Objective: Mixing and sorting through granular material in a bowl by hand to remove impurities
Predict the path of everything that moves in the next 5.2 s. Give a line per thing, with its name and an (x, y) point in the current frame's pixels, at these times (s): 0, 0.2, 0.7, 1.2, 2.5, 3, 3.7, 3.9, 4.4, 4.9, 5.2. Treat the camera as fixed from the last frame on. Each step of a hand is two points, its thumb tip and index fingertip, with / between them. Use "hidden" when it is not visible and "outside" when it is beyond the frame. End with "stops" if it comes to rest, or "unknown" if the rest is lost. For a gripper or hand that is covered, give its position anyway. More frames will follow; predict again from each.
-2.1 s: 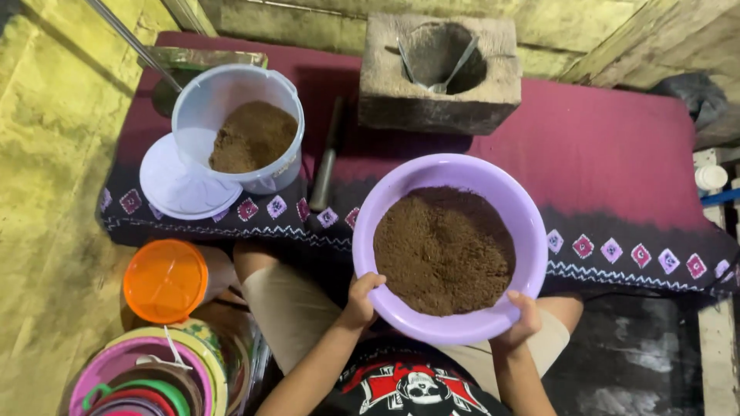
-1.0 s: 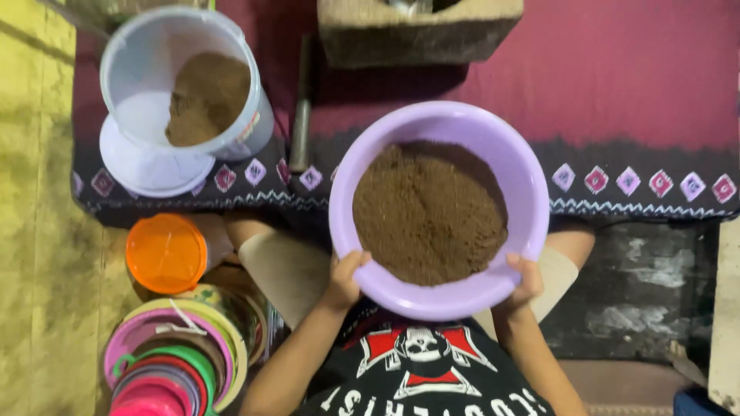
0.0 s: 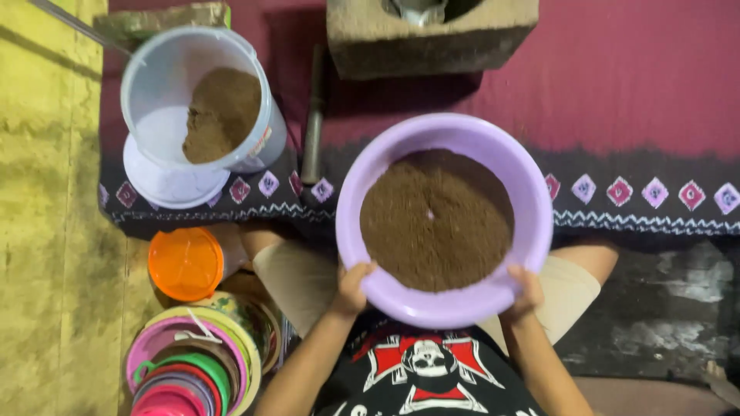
lavender plastic bowl of brown grounds: (444, 220) (439, 220) (437, 216) (448, 214) (443, 219) (429, 224) (435, 221) (435, 225) (431, 214) (415, 193) (410, 196)
left hand: (372, 256)/(368, 248) (378, 258)/(373, 256) (377, 259)/(372, 249) (382, 258)/(368, 229) (389, 273)/(382, 253) (370, 293)/(375, 271) (392, 301)/(381, 267) (393, 302)/(376, 262) (391, 295)/(368, 259) (379, 268)/(365, 244) (366, 264)/(364, 247)
right hand: (507, 265)/(508, 249) (506, 260)/(507, 255) (494, 255)/(501, 249) (509, 236)/(518, 236) (515, 261)/(512, 232) (512, 236)/(534, 214) (418, 232)/(416, 227) (412, 234)/(412, 229) (415, 224)/(413, 227) (419, 189)/(416, 191) (450, 58)/(442, 58)

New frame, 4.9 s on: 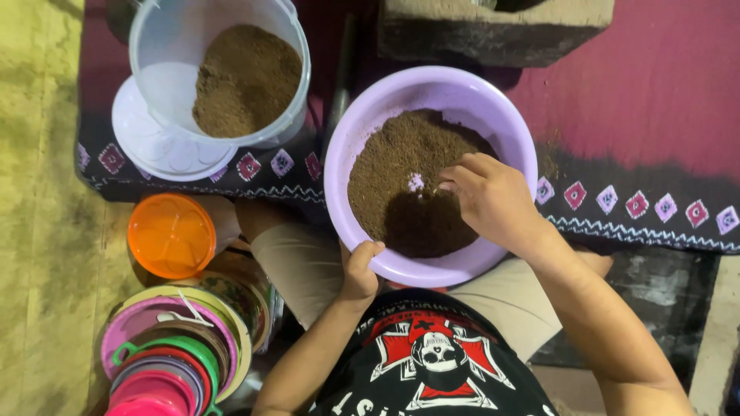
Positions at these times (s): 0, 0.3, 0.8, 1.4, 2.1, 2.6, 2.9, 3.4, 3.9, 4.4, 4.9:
lavender plastic bowl of brown grounds: (430, 177) (425, 180) (427, 179) (448, 192) (474, 215) (457, 202) (450, 193) (425, 191) (431, 181) (445, 187) (446, 187)
left hand: (384, 252)/(368, 225) (370, 247)/(368, 228) (369, 254)/(363, 224) (392, 280)/(381, 246) (410, 300)/(397, 259) (384, 283)/(393, 278) (381, 275)/(380, 251) (383, 271)/(361, 239) (386, 270)/(363, 233) (393, 274)/(367, 234) (394, 279)/(365, 233)
right hand: (451, 178)/(447, 180) (513, 33)/(508, 31) (510, 30)/(520, 35) (456, 256)/(447, 256) (448, 248)/(447, 247) (494, 222)/(479, 215) (485, 223)/(470, 220) (502, 69)/(506, 49) (466, 141)/(461, 112) (436, 216)/(434, 217) (454, 207)/(450, 211)

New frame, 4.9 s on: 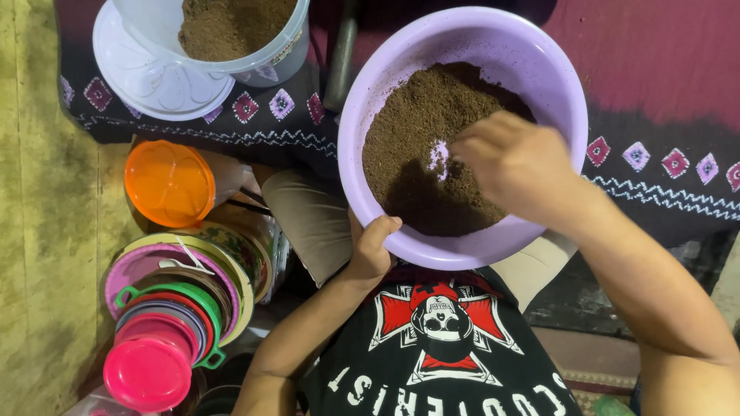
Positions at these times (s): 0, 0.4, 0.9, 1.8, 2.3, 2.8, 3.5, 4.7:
lavender plastic bowl of brown grounds: (461, 138) (459, 132) (442, 148) (457, 136) (462, 138) (471, 133) (466, 134) (464, 129)
left hand: (401, 234)/(373, 186) (388, 220)/(380, 187) (381, 217)/(376, 193) (395, 224)/(363, 180) (399, 232)/(374, 187) (403, 231)/(376, 184) stops
right hand: (473, 148)/(468, 153) (494, 158)/(480, 153) unknown

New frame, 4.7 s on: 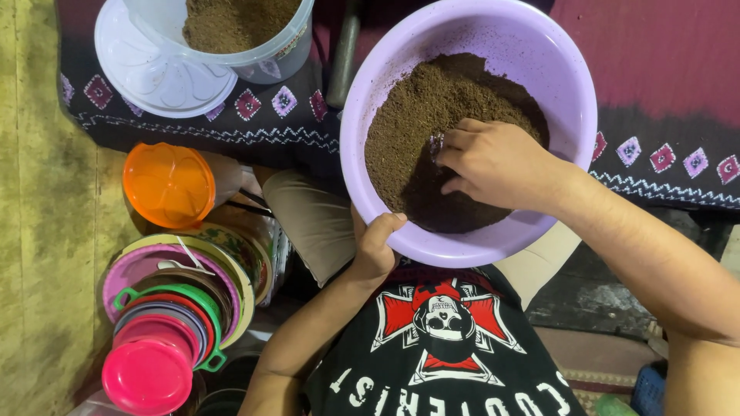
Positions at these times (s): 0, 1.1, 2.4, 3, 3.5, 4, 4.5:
lavender plastic bowl of brown grounds: (467, 131) (461, 133) (459, 139) (453, 142) (460, 145) (462, 176) (461, 182)
left hand: (406, 228)/(372, 183) (398, 227)/(368, 182) (389, 215)/(378, 172) (384, 212)/(374, 172) (385, 211)/(374, 188) (389, 229)/(381, 215) (381, 238)/(380, 217)
right hand: (447, 187)/(451, 160) (463, 153)/(461, 152) (535, 9)/(529, 14) outside (565, 173)/(579, 148) (522, 225)/(519, 223) (537, 251)/(541, 205)

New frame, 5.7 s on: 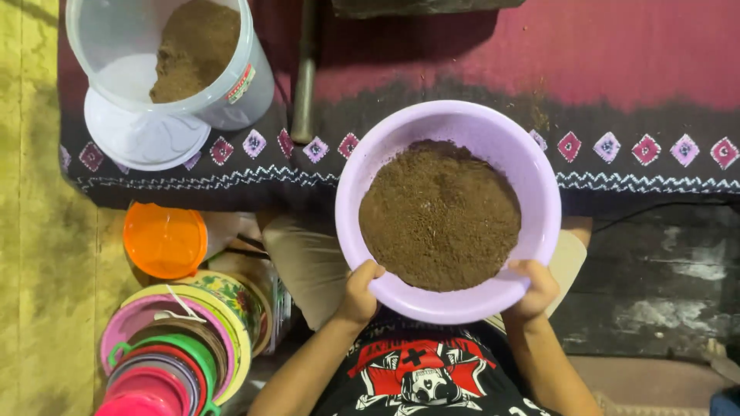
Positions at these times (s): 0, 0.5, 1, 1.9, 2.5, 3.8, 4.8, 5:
lavender plastic bowl of brown grounds: (447, 211) (459, 207) (464, 221) (461, 231) (467, 216) (474, 209) (470, 206) (463, 206)
left hand: (384, 289)/(390, 281) (389, 275)/(394, 273) (384, 292)/(389, 292) (393, 309)/(394, 298) (390, 300)/(401, 289) (410, 307)/(411, 285) (411, 298)/(400, 259) (410, 295)/(396, 255)
right hand: (519, 279)/(517, 270) (513, 265)/(514, 272) (524, 289)/(527, 273) (537, 295)/(535, 278) (506, 257)/(506, 247) (457, 232)/(469, 236) (442, 238)/(444, 237) (440, 232)/(441, 232)

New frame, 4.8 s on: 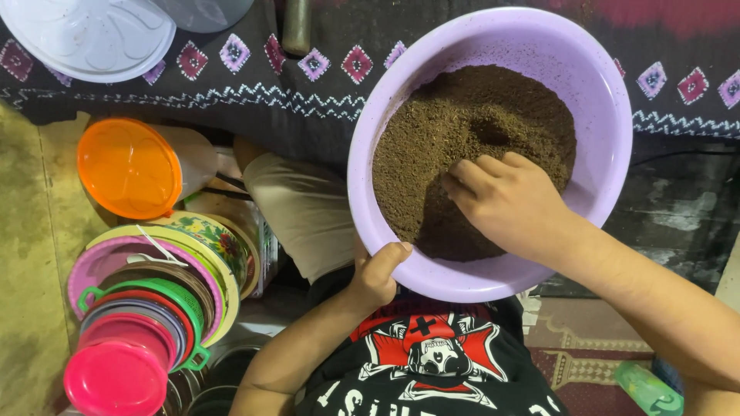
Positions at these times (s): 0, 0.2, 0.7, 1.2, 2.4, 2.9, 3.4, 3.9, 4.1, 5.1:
lavender plastic bowl of brown grounds: (489, 155) (481, 154) (476, 146) (473, 148) (482, 151) (478, 148) (472, 152) (471, 152) (473, 152) (476, 156)
left hand: (409, 258)/(397, 212) (408, 255)/(392, 207) (391, 250)/(387, 221) (390, 252)/(382, 210) (394, 253)/(390, 216) (388, 249)/(390, 229) (384, 249)/(389, 232) (401, 259)/(395, 228) (398, 258)/(388, 220) (402, 258)/(396, 223)
right hand: (456, 192)/(459, 191) (454, 185)/(454, 185) (467, 185)/(474, 178) (449, 188)/(445, 158) (473, 184)/(452, 168) (507, 172)/(478, 160) (461, 209)/(443, 178) (444, 220)/(436, 205) (469, 189)/(465, 158) (456, 201)/(444, 175)

